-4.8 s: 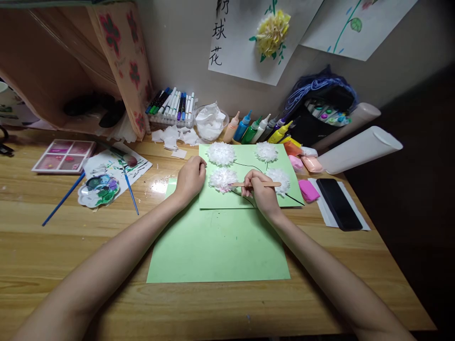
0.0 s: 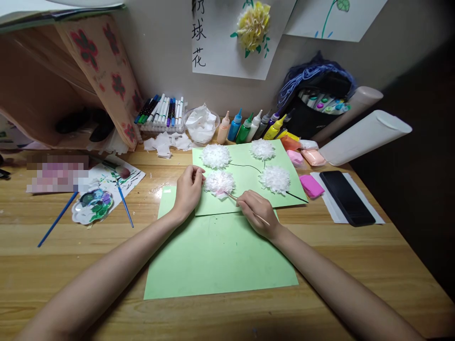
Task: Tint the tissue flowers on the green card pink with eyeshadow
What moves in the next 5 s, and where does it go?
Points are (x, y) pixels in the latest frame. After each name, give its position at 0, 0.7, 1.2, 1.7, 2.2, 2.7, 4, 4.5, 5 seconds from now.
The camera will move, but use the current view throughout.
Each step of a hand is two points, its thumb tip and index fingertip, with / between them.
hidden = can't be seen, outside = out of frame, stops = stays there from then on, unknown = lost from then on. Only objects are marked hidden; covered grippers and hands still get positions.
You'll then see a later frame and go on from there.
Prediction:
flat pointed craft stick: (249, 210) (247, 184) (251, 207) (249, 202) (245, 192) (251, 208) (248, 169) (266, 193) (267, 192)
left hand: (201, 170)/(204, 175) (201, 172)/(204, 177) (201, 173)/(205, 178) (202, 173)/(206, 178) (202, 173)/(206, 178) (202, 174)/(206, 178) (202, 174)/(206, 178) (226, 197)/(232, 176) (209, 175)/(214, 173)
right hand: (240, 202)/(238, 210) (237, 169)/(236, 187) (245, 194)/(243, 213) (242, 189)/(238, 204) (238, 177)/(236, 196) (245, 195)/(243, 212) (236, 156)/(239, 177) (268, 178)/(257, 193) (269, 180)/(257, 193)

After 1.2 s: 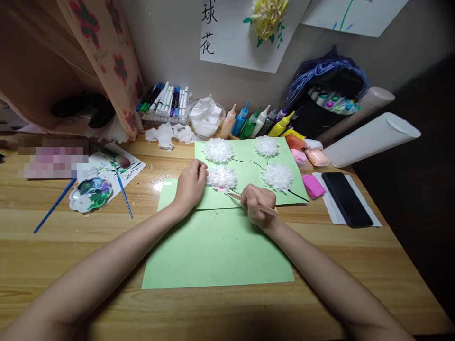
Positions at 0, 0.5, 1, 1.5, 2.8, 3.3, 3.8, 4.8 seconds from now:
flat pointed craft stick: (253, 204) (251, 198) (248, 188) (254, 204) (253, 165) (269, 190) (270, 189) (266, 202)
left hand: (204, 166)/(207, 171) (204, 166)/(208, 172) (204, 167)/(208, 172) (205, 167)/(207, 172) (204, 168)/(208, 172) (228, 192)/(234, 172) (212, 169)/(216, 167) (181, 146)/(182, 144)
right hand: (248, 190)/(244, 208) (246, 184)/(240, 200) (242, 172)/(238, 191) (249, 191)/(245, 208) (241, 151)/(243, 173) (273, 175)/(260, 190) (273, 177)/(260, 190) (266, 192)/(255, 199)

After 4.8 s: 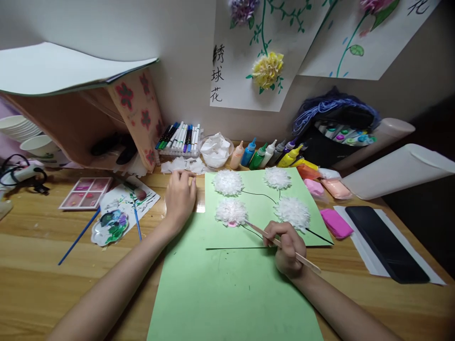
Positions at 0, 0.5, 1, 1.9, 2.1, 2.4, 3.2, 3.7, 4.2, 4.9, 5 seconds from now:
flat pointed craft stick: (282, 246) (279, 247) (279, 244) (274, 238) (272, 239) (270, 236) (267, 241) (268, 237) (271, 237) (268, 228) (267, 227)
white tissue square: hidden hidden (171, 171) (241, 232) (242, 236) (242, 235) (237, 227) hidden hidden hidden hidden
left hand: (194, 180)/(194, 177) (174, 176)/(171, 178) (169, 167)/(169, 169) (232, 230)/(232, 236) (231, 230)/(231, 236) (233, 230)/(232, 235) (231, 217)/(229, 216) (212, 201)/(219, 192) stops
right hand: (281, 234)/(269, 241) (279, 235)/(267, 240) (277, 231)/(267, 240) (270, 224)/(261, 239) (266, 225)/(260, 241) (263, 223)/(257, 236) (262, 228)/(258, 241) (260, 224)/(257, 239) (264, 220)/(259, 237) (261, 212)/(256, 229) (261, 211)/(255, 228)

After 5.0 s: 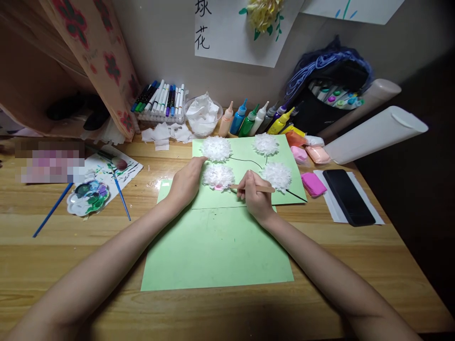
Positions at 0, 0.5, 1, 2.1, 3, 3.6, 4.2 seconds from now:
flat pointed craft stick: (252, 188) (250, 201) (250, 204) (264, 192) (260, 200) (249, 201) (250, 206)
white tissue square: hidden hidden hidden hidden (158, 144) (225, 209) (222, 196)
left hand: (197, 171)/(207, 160) (197, 171)/(207, 160) (197, 171)/(208, 160) (195, 172)/(206, 161) (153, 144)/(154, 145) (220, 202)/(222, 205) (216, 187)/(216, 191)
right hand: (247, 173)/(241, 190) (242, 187)/(238, 202) (242, 192)/(239, 206) (264, 176)/(251, 195) (259, 185)/(248, 202) (245, 189)/(240, 204) (245, 195)/(240, 208)

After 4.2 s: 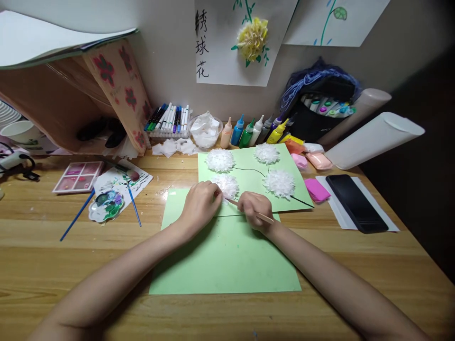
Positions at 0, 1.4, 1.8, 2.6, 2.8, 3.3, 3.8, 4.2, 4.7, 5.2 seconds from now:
flat pointed craft stick: (250, 211) (259, 202) (265, 203) (268, 205) (256, 213) (250, 208) (245, 195) (254, 184) (248, 212) (236, 191)
white tissue square: hidden hidden (181, 150) (224, 203) (225, 206) hidden hidden hidden hidden hidden
left hand: (219, 194)/(220, 198) (198, 174)/(205, 174) (180, 149)/(176, 146) (222, 198)/(219, 202) (221, 197)/(221, 199) (210, 186)/(213, 185) (206, 185)/(210, 183) stops
right hand: (244, 200)/(241, 213) (255, 187)/(248, 202) (264, 187)/(253, 204) (269, 192)/(256, 207) (253, 200)/(247, 216) (244, 196)/(241, 209) (241, 181)/(240, 198) (249, 169)/(246, 186) (237, 200)/(238, 212) (229, 180)/(237, 196)

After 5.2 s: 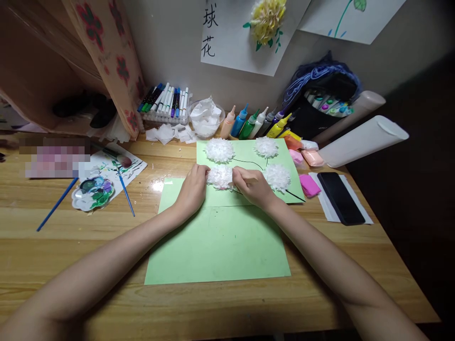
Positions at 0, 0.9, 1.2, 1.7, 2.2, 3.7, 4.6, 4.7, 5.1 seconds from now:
flat pointed craft stick: (237, 182) (263, 206) (262, 204) (272, 204) (255, 203) (254, 203) (251, 203) (251, 202) (252, 198)
white tissue square: hidden hidden (162, 135) (228, 203) (228, 195) hidden hidden hidden hidden
left hand: (204, 176)/(210, 173) (160, 131)/(161, 131) (157, 130)/(161, 131) (223, 194)/(224, 197) (225, 187)/(225, 191) (199, 171)/(206, 170) stops
right hand: (231, 171)/(238, 187) (258, 193)/(251, 210) (259, 191)/(251, 208) (275, 191)/(261, 206) (248, 192)/(244, 204) (247, 189)/(245, 204) (244, 191)/(242, 204) (244, 190)/(243, 204) (246, 186)/(243, 201)

